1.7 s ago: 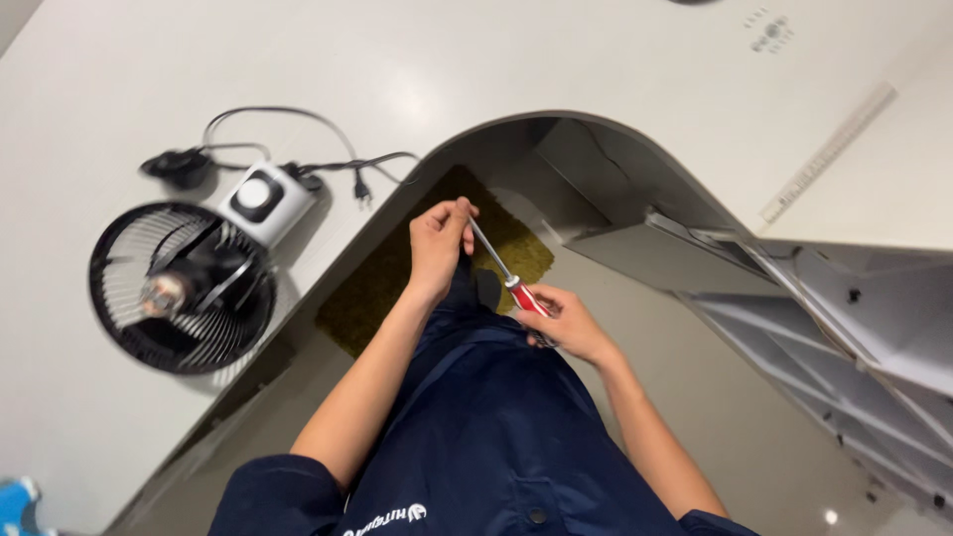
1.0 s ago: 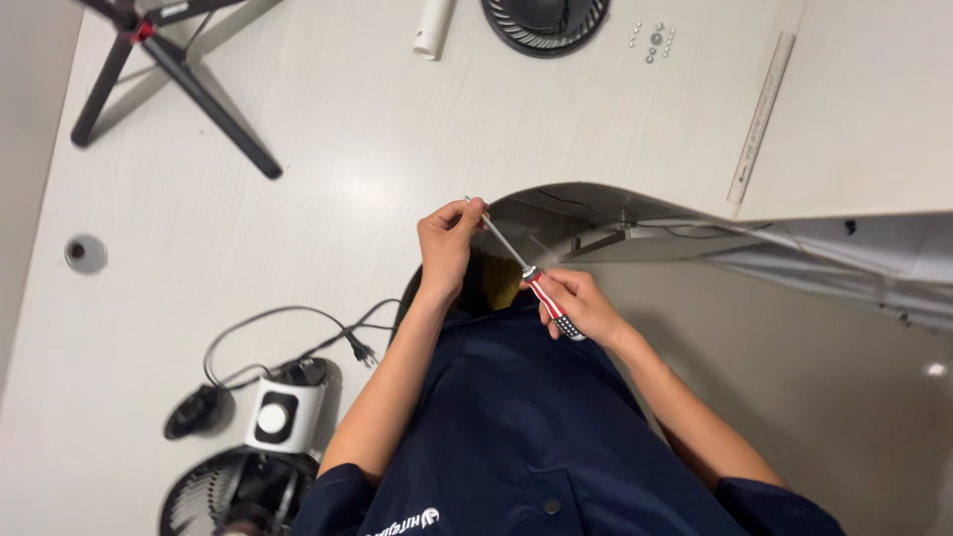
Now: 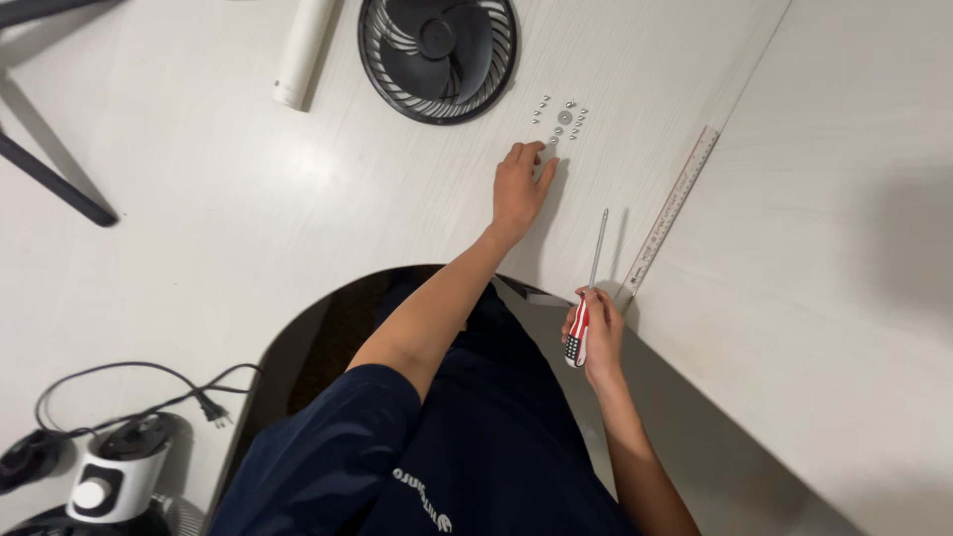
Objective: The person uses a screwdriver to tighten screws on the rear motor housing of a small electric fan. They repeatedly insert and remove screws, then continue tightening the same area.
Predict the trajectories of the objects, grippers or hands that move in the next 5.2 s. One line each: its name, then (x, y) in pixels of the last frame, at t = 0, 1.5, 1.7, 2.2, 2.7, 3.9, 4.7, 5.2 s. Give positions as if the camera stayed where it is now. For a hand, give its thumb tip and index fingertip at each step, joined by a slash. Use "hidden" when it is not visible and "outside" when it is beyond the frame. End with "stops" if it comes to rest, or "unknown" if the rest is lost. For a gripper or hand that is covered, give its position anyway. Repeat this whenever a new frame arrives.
flag-pattern screwdriver: (588, 295) (326, 521) outside outside outside outside outside outside
black and white desk fan: (104, 488) (104, 488) (104, 488) (104, 488) (104, 488) (104, 488) (167, 507) (164, 514)
small silver screw: hidden (280, 492) outside outside outside outside outside outside
left hand: (554, 162)/(543, 150) (270, 495)/(276, 485) outside outside outside outside outside outside
right hand: (591, 291)/(577, 293) (344, 528)/(320, 515) outside outside outside outside outside outside

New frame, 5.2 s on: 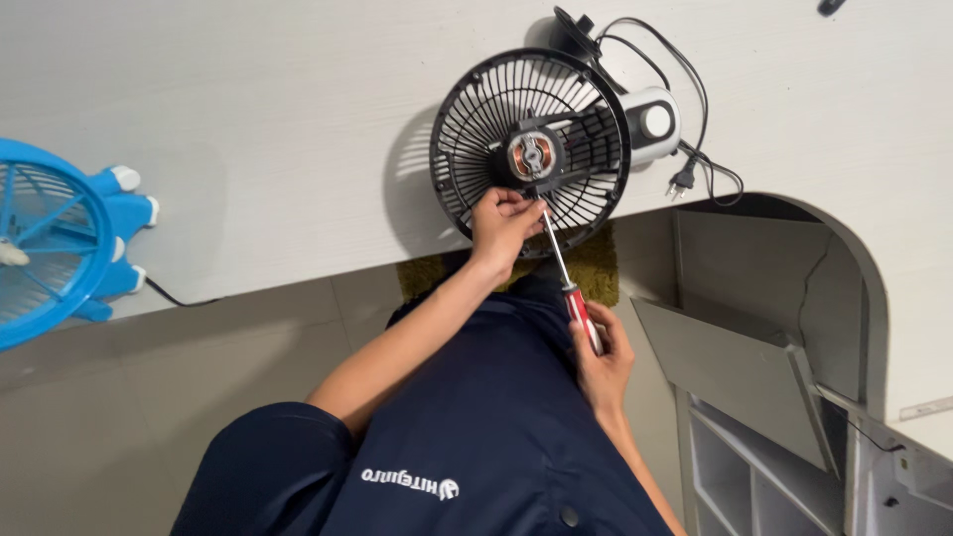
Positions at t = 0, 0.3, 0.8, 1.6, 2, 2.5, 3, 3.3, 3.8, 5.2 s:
black and white desk fan: (548, 149) (541, 151) (542, 146) (541, 143) (539, 141) (541, 143) (539, 148) (539, 153) (546, 159) (510, 178)
left hand: (539, 204)/(523, 201) (537, 205)/(519, 203) (540, 200)/(516, 195) (539, 200)/(512, 195) (539, 200)/(517, 192) (543, 207)/(479, 159) (539, 205)/(493, 160) (533, 206)/(489, 169) (543, 215)/(491, 180) (521, 232)/(451, 216)
right hand: (572, 323)/(586, 303) (590, 321)/(573, 305) (596, 320)/(566, 308) (572, 327)/(595, 301) (596, 313)/(575, 311) (589, 322)/(592, 298) (576, 323)/(594, 305) (596, 311)/(580, 318) (617, 305)/(596, 313) (609, 282)/(593, 285)

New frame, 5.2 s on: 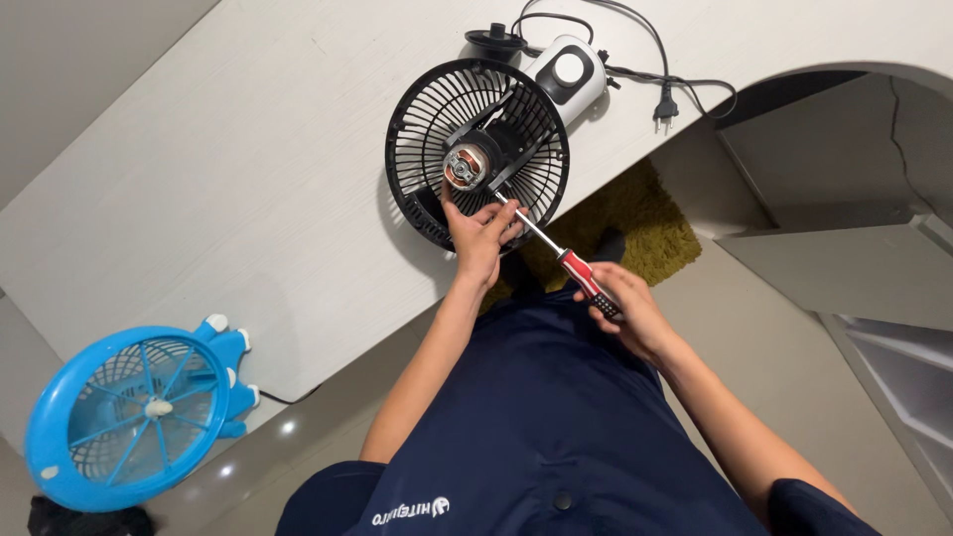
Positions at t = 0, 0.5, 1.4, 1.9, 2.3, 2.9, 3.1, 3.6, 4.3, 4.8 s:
flag-pattern screwdriver: (563, 255) (562, 254) (573, 254) (576, 254) (575, 253) (541, 252) (535, 245) (542, 236) (539, 233) (530, 235)
black and white desk fan: (491, 146) (491, 144) (511, 142) (502, 143) (511, 138) (528, 117) (540, 105) (599, 88) stops
left hand: (513, 206)/(453, 178) (508, 205)/(454, 177) (481, 180)/(455, 172) (484, 170)/(472, 175) (485, 162)/(473, 164) (480, 136)/(471, 138) (482, 123)/(473, 127) (522, 102)/(506, 96) (525, 105)/(509, 103) (530, 108)/(511, 94)
right hand: (595, 276)/(582, 276) (594, 274)/(571, 276) (593, 296)/(598, 262) (596, 286)/(592, 252) (608, 272)/(584, 257) (546, 279)/(554, 241) (535, 276)/(544, 241) (536, 264)/(552, 232) (546, 254)/(541, 238) (524, 266)/(539, 243)

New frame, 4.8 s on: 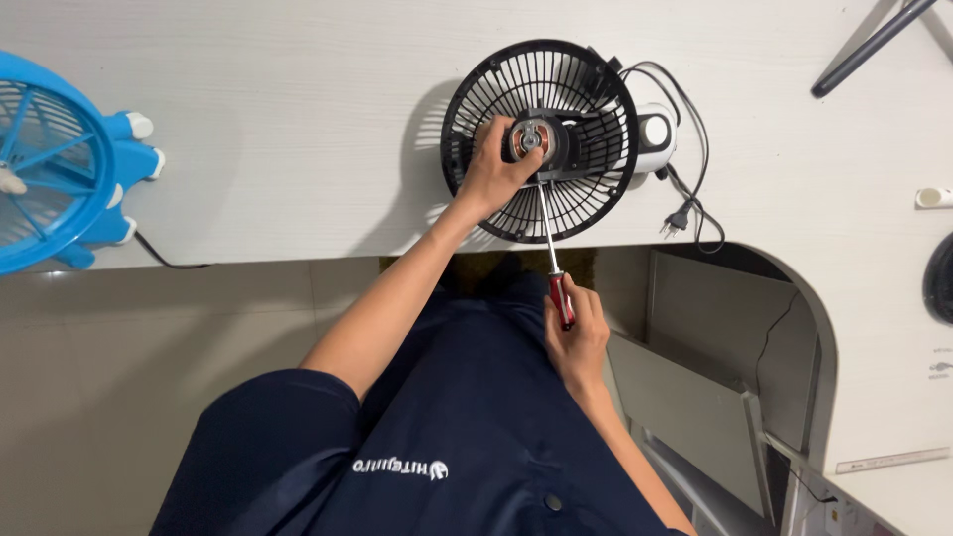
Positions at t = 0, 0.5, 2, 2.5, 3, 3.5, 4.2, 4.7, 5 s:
flag-pattern screwdriver: (555, 271) (552, 266) (731, 480) (759, 532) outside outside (766, 492) (658, 465) (568, 433)
black and white desk fan: (552, 141) (550, 131) (443, 80) stops
small silver screw: hidden hidden hidden hidden hidden hidden (808, 435) (630, 391) (517, 367)
left hand: (545, 153)/(520, 139) (540, 146)/(518, 131) (756, 472)/(754, 460) (850, 472)/(847, 462) (876, 490)/(884, 482) (884, 490)/(883, 488) (812, 429)/(807, 432) (630, 385)/(630, 381) (512, 363)/(516, 360)
right hand: (549, 300)/(566, 278) (552, 294)/(557, 270) (721, 490)/(728, 480) outside/(755, 530) outside outside (762, 516)/(768, 493) (658, 488)/(662, 459) (577, 468)/(577, 432)

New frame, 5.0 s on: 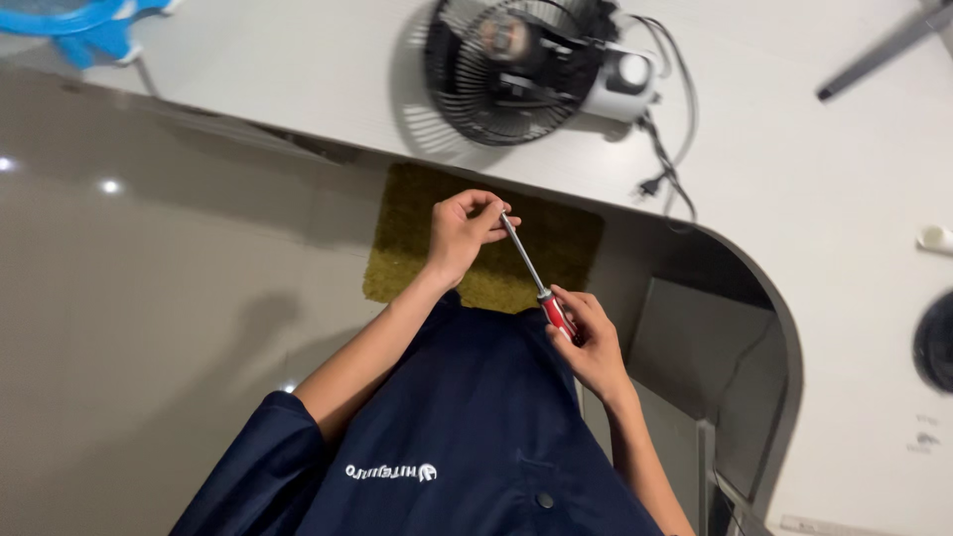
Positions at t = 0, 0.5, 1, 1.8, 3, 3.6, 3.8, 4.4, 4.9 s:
flag-pattern screwdriver: (543, 293) (469, 198) (462, 43) outside outside outside outside outside outside
black and white desk fan: (529, 67) (529, 67) (529, 67) (529, 67) (431, 48) (454, 67) (455, 66) (461, 60) (466, 59)
small silver screw: (502, 213) (388, 141) (341, 24) (370, 1) (410, 22) (436, 1) (422, 10) (409, 8) (404, 1)
left hand: (498, 204)/(503, 207) (377, 136)/(385, 134) (325, 18)/(337, 11) (366, 4)/outside (387, 11)/outside (419, 73)/(390, 3) (422, 77)/(390, 9) (425, 77)/outside (430, 80)/outside
right hand: (548, 331)/(553, 292) (495, 236)/(502, 193) (515, 52)/(545, 17) outside outside outside outside outside outside

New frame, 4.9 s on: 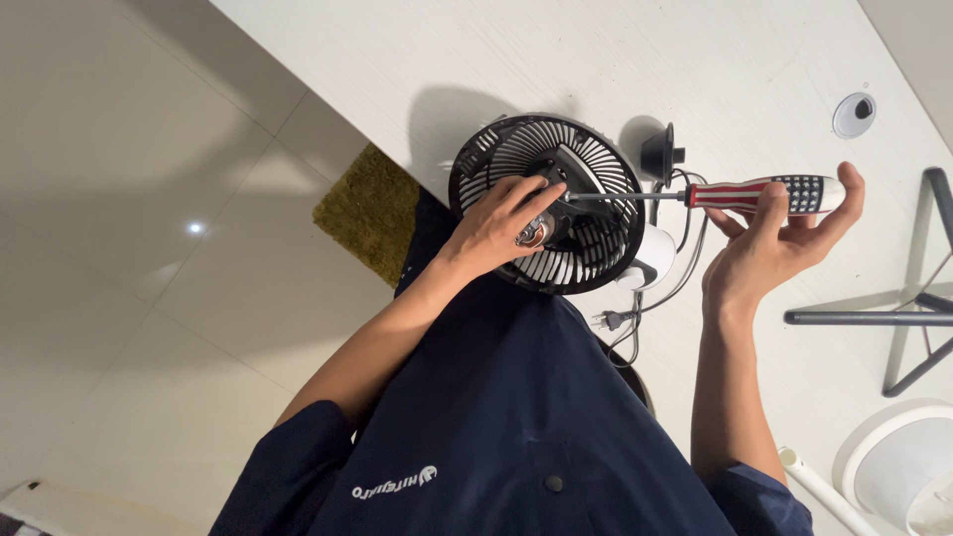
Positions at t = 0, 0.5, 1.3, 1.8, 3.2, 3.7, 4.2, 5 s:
flag-pattern screwdriver: (700, 195) (702, 178) (667, 118) (670, 131) (676, 124) (676, 122) (680, 118) (671, 109)
black and white desk fan: (558, 207) (559, 210) (563, 219) (565, 222) (572, 222) (571, 220) stops
left hand: (538, 248)/(562, 185) (541, 251)/(564, 193) (542, 255)/(563, 197) (544, 256)/(565, 199) (551, 251)/(570, 194) (552, 251)/(569, 191) (557, 248)/(573, 189) (561, 240)/(577, 184)
right hand: (774, 193)/(845, 172) (767, 160)/(836, 139) (703, 58)/(754, 14) (702, 54)/(752, 22) (693, 58)/(748, 17) (702, 55)/(752, 3) (720, 51)/(762, 13) (717, 44)/outside

